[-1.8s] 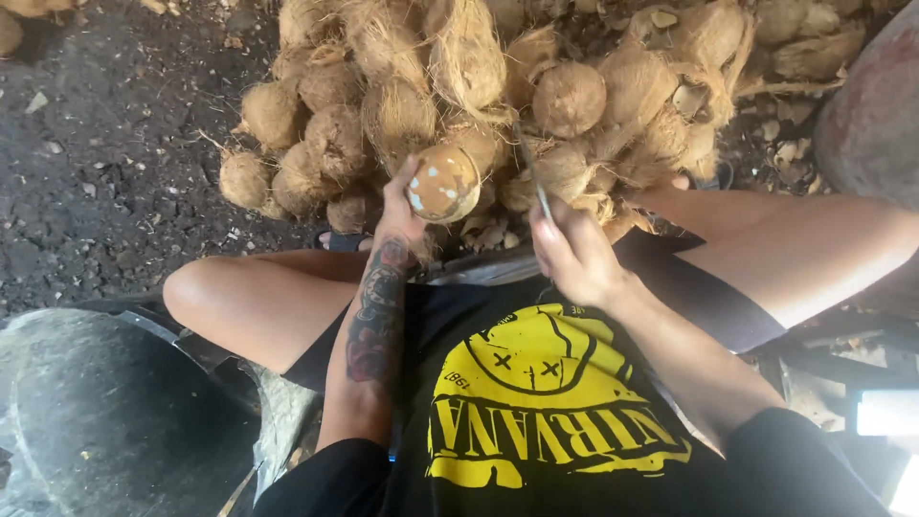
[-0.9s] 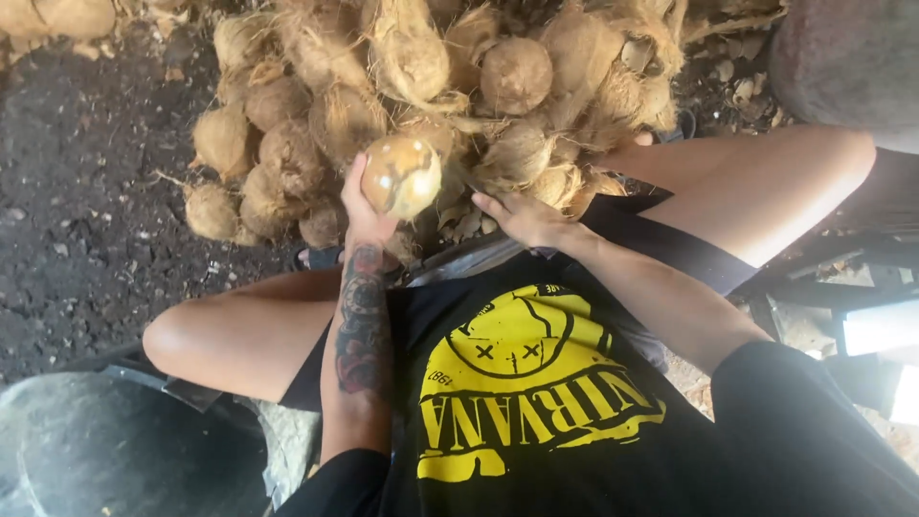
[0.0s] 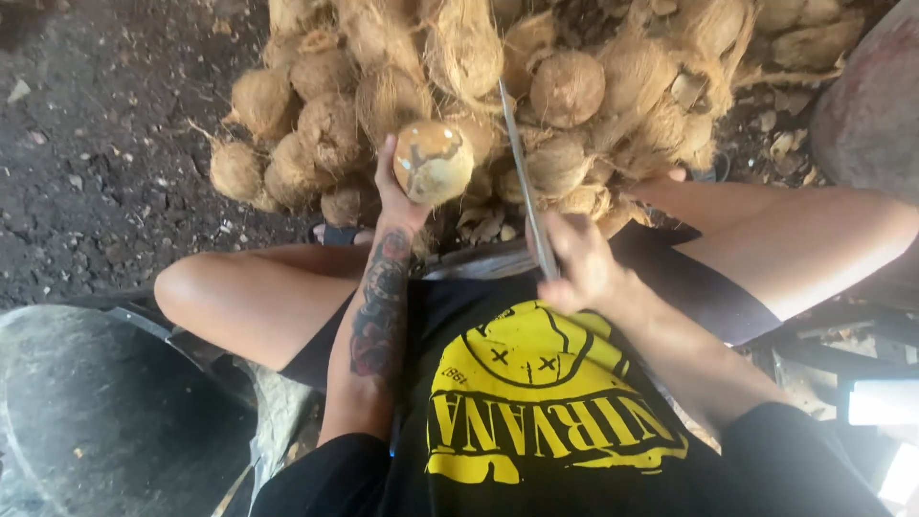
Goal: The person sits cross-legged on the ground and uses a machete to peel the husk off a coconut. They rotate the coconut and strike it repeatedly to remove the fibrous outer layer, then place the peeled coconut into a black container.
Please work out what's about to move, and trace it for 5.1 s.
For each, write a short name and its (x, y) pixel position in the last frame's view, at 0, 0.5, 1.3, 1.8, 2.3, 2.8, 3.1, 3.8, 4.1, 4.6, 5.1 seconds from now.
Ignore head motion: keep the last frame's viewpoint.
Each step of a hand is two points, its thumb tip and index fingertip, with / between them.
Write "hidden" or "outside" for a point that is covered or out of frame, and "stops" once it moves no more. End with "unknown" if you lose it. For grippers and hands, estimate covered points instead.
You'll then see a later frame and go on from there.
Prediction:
partly shelled brown coconut: (434, 162) (438, 155) (444, 163) (426, 144) (435, 158) (429, 166) (441, 163) (414, 126) (444, 145) (424, 159) (446, 162)
curved machete: (526, 187) (496, 175) (537, 160) (532, 150) (526, 155) (503, 183) (524, 182) (560, 160) (587, 195) (547, 150) (501, 169)
left hand: (385, 128)/(422, 127) (395, 135)/(421, 134) (400, 131)/(428, 130) (379, 129)/(409, 122) (387, 134)/(419, 123) (380, 143)/(415, 131) (402, 145)/(428, 137) (338, 126)/(391, 88) (409, 125)/(422, 121) (378, 128)/(413, 121) (415, 133)/(425, 134)
right hand: (535, 276)/(529, 241) (522, 190)/(522, 247) (538, 212)/(541, 238) (538, 191)/(542, 245) (531, 187)/(521, 234) (515, 199)/(513, 212) (516, 251)/(516, 225) (599, 163)/(546, 226) (573, 314)/(540, 252) (561, 249)/(538, 245) (524, 195)/(519, 246)

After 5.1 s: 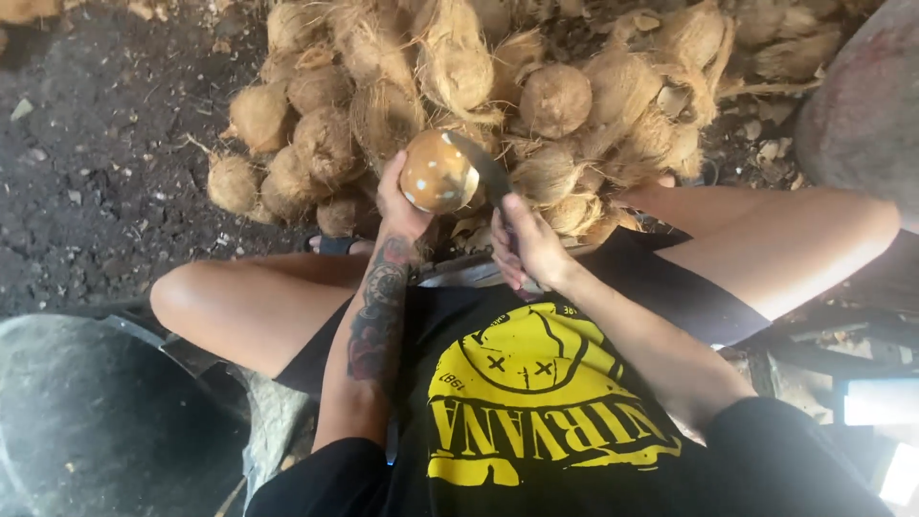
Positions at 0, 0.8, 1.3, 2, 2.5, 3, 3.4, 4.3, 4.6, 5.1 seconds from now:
partly shelled brown coconut: (439, 171) (430, 174) (426, 172) (430, 170) (441, 185) (429, 167) (440, 170) (449, 173) (440, 172) (432, 153)
curved machete: (491, 177) (547, 194) (530, 150) (536, 205) (533, 161) (488, 182) (490, 183) (508, 173) (514, 167) (511, 180)
left hand: (409, 143)/(420, 144) (396, 151)/(425, 148) (385, 143)/(413, 135) (393, 144)/(427, 138) (407, 154)/(438, 152) (386, 145)/(421, 134) (401, 149)/(423, 137) (418, 146)/(444, 149) (409, 137)/(430, 137) (391, 142)/(415, 138)
right hand: (513, 202)/(509, 251) (535, 290)/(522, 273) (535, 224)/(529, 250) (522, 274)/(512, 245) (540, 248)/(525, 255) (521, 235)/(517, 272) (512, 199)/(526, 257) (510, 259)/(510, 246) (519, 191)/(526, 213) (521, 195)/(517, 228)

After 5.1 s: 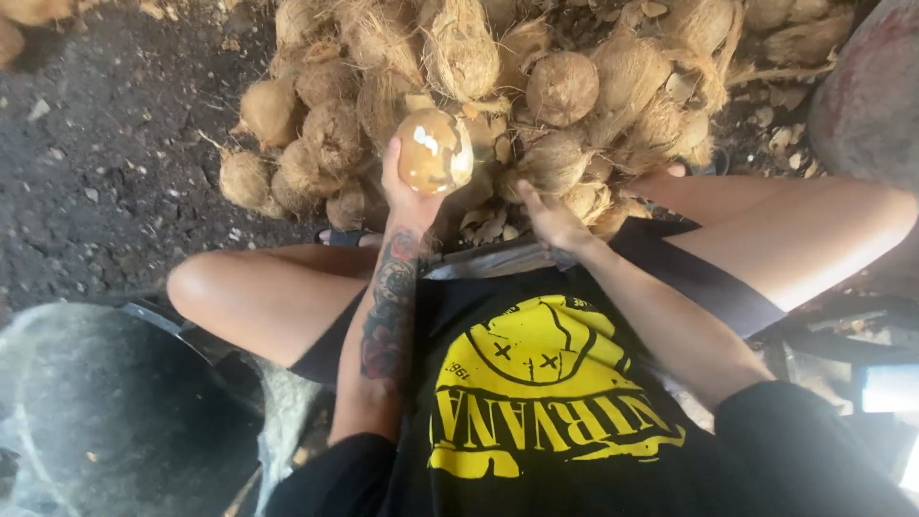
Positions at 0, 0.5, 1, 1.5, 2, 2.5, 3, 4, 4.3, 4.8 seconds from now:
partly shelled brown coconut: (434, 151) (443, 158) (437, 159) (452, 174) (449, 193) (442, 175) (439, 165) (427, 168) (437, 175) (437, 169)
curved machete: (513, 175) (494, 178) (476, 188) (483, 198) (499, 184) (487, 180) (578, 213) (495, 154) (531, 217) (562, 180)
left hand: (393, 140)/(417, 137) (414, 135)/(423, 137) (402, 137)/(431, 140) (430, 141)/(443, 149) (444, 170)/(436, 158) (416, 152)/(427, 153) (407, 149)/(429, 145) (387, 146)/(423, 139) (401, 148)/(430, 145) (400, 144)/(431, 146)
right hand: (523, 189)/(520, 223) (484, 197)/(506, 217) (505, 256)/(503, 226) (491, 231)/(510, 256) (495, 200)/(514, 227) (476, 211)/(498, 221) (564, 267)/(513, 217) (503, 188)/(509, 217) (534, 272)/(518, 247) (549, 260)/(528, 256)

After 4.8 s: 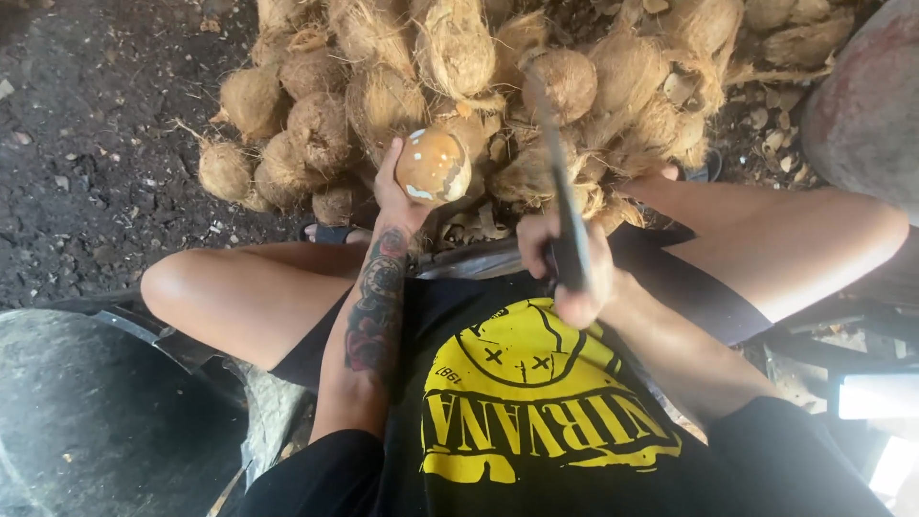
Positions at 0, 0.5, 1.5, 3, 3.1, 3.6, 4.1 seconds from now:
curved machete: (563, 194) (486, 179) (476, 181) (479, 182) (475, 191) (490, 171) (481, 193)
right hand: (547, 278)/(525, 269) (497, 194)/(503, 240) (487, 218)/(500, 229) (487, 202)/(496, 218) (482, 214)/(495, 232) (486, 201)/(504, 230) (510, 263)/(498, 226)

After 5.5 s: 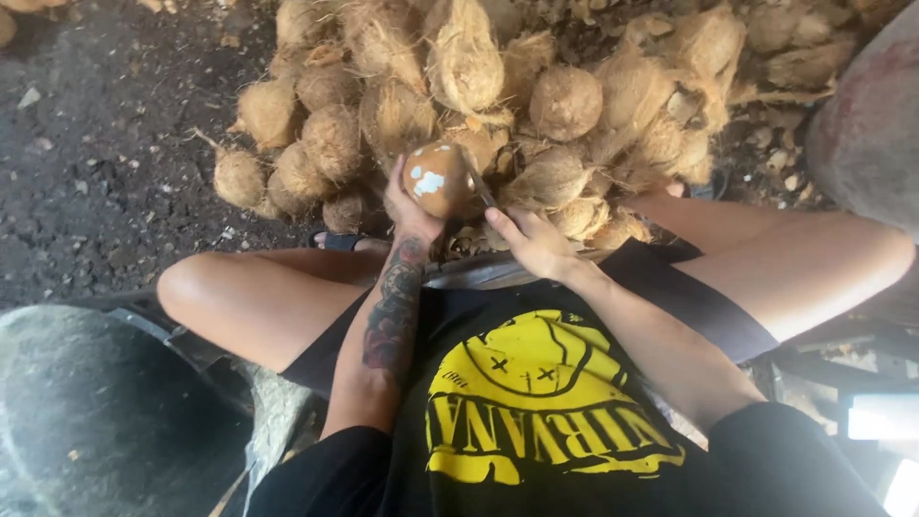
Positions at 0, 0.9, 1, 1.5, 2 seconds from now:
partly shelled brown coconut: (439, 178) (427, 167) (423, 158) (434, 177) (429, 180)
curved machete: (481, 187) (475, 190) (480, 218) (473, 216) (475, 195)
left hand: (401, 156)/(422, 156) (379, 153)/(412, 136) (375, 139)/(412, 121) (402, 142)/(426, 143) (398, 143)/(424, 147)
right hand: (486, 213)/(490, 230) (495, 234)/(489, 248) (513, 261)/(506, 281) (495, 286)/(500, 244) (480, 235)/(493, 235)

